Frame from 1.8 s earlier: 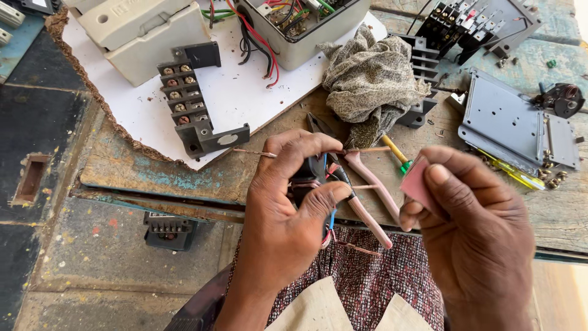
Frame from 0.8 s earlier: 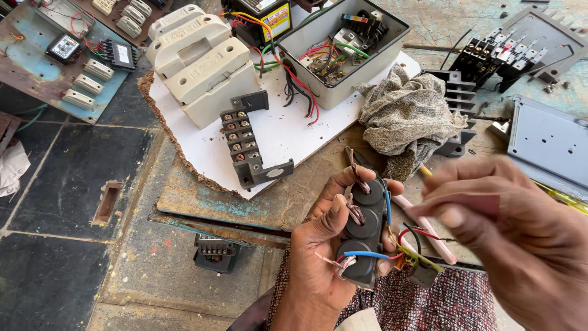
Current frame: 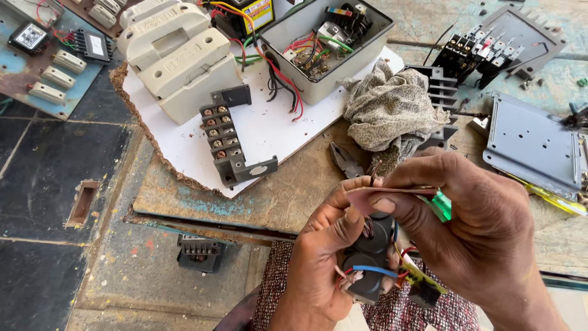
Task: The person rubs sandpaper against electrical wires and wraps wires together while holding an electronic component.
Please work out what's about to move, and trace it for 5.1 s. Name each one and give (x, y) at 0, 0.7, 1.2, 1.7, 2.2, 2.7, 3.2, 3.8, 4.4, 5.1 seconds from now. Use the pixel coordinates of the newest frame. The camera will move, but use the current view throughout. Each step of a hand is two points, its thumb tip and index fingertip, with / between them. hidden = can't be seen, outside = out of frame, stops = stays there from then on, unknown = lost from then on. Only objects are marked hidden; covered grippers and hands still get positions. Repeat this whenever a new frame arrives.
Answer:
black three-coil electronic component with wires: (369, 243) (365, 240) (360, 237) (363, 238) (358, 236) (354, 233) (360, 238) (355, 238) (358, 236) (352, 235)
reddish folded sandpaper: (386, 197) (397, 200) (388, 192) (387, 193) (388, 188) (411, 186) (380, 192) (378, 195) (388, 192) (394, 187)
left hand: (354, 202)/(378, 186) (346, 198)/(376, 182) (342, 198)/(366, 181) (344, 200)/(369, 182) (341, 197)/(363, 180) (339, 195)/(360, 174) (341, 198)/(361, 180) (337, 200)/(360, 181) (346, 198)/(361, 179) (342, 196)/(354, 175)
right hand: (380, 200)/(397, 182) (390, 207)/(399, 196) (383, 198)/(389, 185) (378, 202)/(387, 188) (379, 197)/(388, 180) (402, 194)/(411, 180) (374, 204)/(389, 187) (371, 203)/(386, 186) (379, 198)/(394, 183) (384, 190)/(398, 174)

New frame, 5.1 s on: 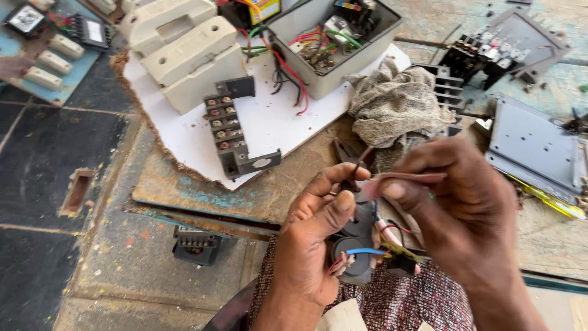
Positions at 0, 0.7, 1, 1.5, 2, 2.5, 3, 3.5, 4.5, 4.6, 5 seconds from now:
black three-coil electronic component with wires: (356, 230) (349, 225) (349, 226) (349, 223) (330, 200) (330, 199) (332, 200) (332, 202) (338, 205) (338, 208) (346, 208)
reddish folded sandpaper: (401, 182) (449, 190) (427, 202) (395, 204) (381, 225) (391, 220) (389, 217) (390, 212) (391, 234) (389, 236) (402, 227)
left hand: (348, 190)/(359, 169) (318, 193)/(353, 177) (308, 201)/(348, 185) (313, 202)/(346, 171) (351, 203)/(332, 165) (361, 202)/(337, 167) (370, 204)/(345, 170) (372, 202)/(350, 170) (385, 211)/(368, 179) (385, 215)/(370, 182) (393, 217)/(374, 182)
right hand: (391, 185)/(405, 168) (447, 195)/(432, 174) (418, 228)/(426, 175) (384, 211)/(392, 178) (399, 217)/(380, 197) (411, 208)/(381, 203) (406, 200)/(378, 199) (411, 209)/(384, 200) (402, 219)/(386, 220) (394, 218)/(381, 219) (420, 211)/(403, 210)

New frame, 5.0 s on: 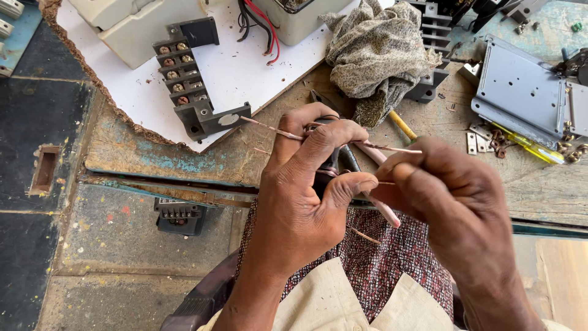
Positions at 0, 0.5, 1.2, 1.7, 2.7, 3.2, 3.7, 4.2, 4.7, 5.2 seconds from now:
black three-coil electronic component with wires: (326, 171) (327, 169) (332, 175) (321, 153) (312, 168) (314, 162) (312, 163) (301, 146) (293, 144) (297, 149)
reddish folded sandpaper: (390, 191) (385, 194) (413, 185) (393, 196) (457, 167) (442, 156) (399, 144) (395, 143) (397, 149) (408, 143)
left hand: (380, 178)/(357, 140) (380, 181)/(363, 136) (369, 175)/(364, 141) (360, 163)/(355, 146) (339, 150)/(337, 144) (336, 152)/(333, 143) (332, 153)/(332, 141) (326, 147)/(324, 137) (330, 150)/(328, 138) (333, 156)/(333, 143)
right hand: (410, 173)/(392, 173) (394, 181)/(380, 188) (428, 156)/(410, 160) (404, 175)/(390, 177) (491, 134)/(464, 151) (425, 160)/(425, 138) (377, 152)/(378, 132) (380, 154)/(380, 124) (373, 150)/(381, 128) (382, 146)/(385, 120)

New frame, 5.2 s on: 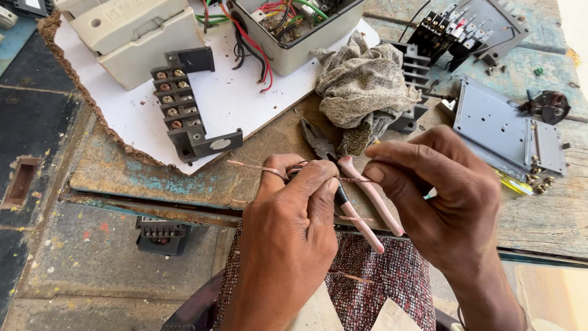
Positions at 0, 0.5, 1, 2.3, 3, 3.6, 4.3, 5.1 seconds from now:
black three-coil electronic component with wires: (296, 172) (293, 169) (295, 171) (315, 187) (317, 188) (312, 168) (323, 172) (324, 173)
reddish folded sandpaper: (400, 172) (391, 180) (400, 181) (442, 190) (410, 220) hidden hidden hidden
left hand: (331, 180)/(330, 167) (325, 178)/(325, 167) (329, 179)/(327, 166) (338, 192)/(330, 151) (344, 210)/(330, 135) (326, 184)/(327, 131) (330, 188)/(345, 136) (327, 184)/(343, 131)
right hand: (376, 173)/(379, 150) (370, 183)/(380, 171) (371, 182)/(387, 167) (464, 180)/(455, 172) (407, 227)/(391, 207) (377, 267)/(349, 245) (382, 270)/(346, 252) (361, 281)/(340, 254)

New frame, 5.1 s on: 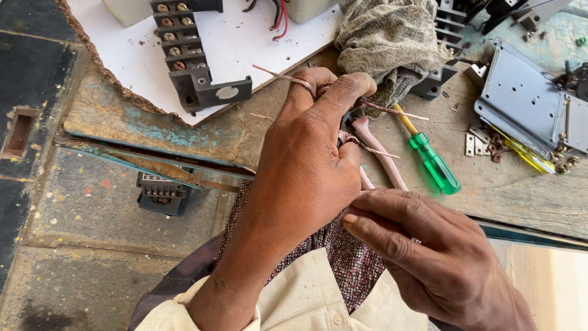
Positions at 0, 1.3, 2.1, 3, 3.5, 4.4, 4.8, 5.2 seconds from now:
black three-coil electronic component with wires: (342, 131) (331, 125) (330, 123) (315, 117) (318, 116) (306, 107) (322, 113) (321, 111)
reddish folded sandpaper: hidden hidden (366, 212) hidden hidden hidden (371, 194) (367, 195)
left hand: (343, 144)/(368, 81) (334, 132)/(357, 77) (333, 132)/(354, 79) (331, 126)/(343, 70) (327, 130)/(339, 76) (314, 119)/(328, 67) (322, 120)/(336, 56) (322, 117)/(338, 62)
right hand: (373, 249)/(353, 218) (384, 240)/(358, 214) (374, 242)/(352, 212) (376, 223)/(358, 203) (370, 227)/(349, 204) (407, 218)/(393, 197) (388, 203)/(359, 184) (393, 211)/(364, 186)

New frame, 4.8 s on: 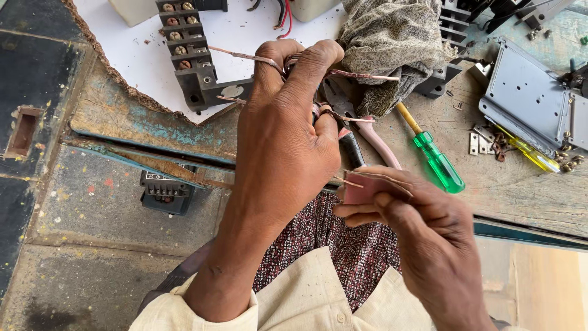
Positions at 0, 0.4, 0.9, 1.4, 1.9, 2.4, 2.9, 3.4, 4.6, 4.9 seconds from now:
black three-coil electronic component with wires: (319, 107) (318, 104) (318, 109) (314, 108) (307, 105) (309, 116) (315, 124) (346, 100) (319, 101) (309, 105)
reddish folded sandpaper: (369, 188) (365, 188) (359, 193) (361, 191) (367, 194) (397, 205) (390, 131) (402, 85) (414, 61) (407, 100)
left hand: (319, 113)/(333, 49) (319, 111)/(334, 55) (321, 116)/(337, 53) (319, 116)/(331, 51) (311, 114)/(321, 53) (317, 122)/(327, 57) (327, 142)/(328, 58) (351, 126)/(325, 51) (316, 130)/(306, 75) (295, 134)/(303, 81)
right hand: (386, 196)/(357, 177) (391, 204)/(362, 179) (376, 200)/(347, 183) (382, 201)/(352, 179) (387, 201)/(357, 181) (419, 214)/(387, 193) (406, 138)/(380, 133) (408, 94)/(399, 82) (425, 72)/(412, 61) (416, 105)/(399, 96)

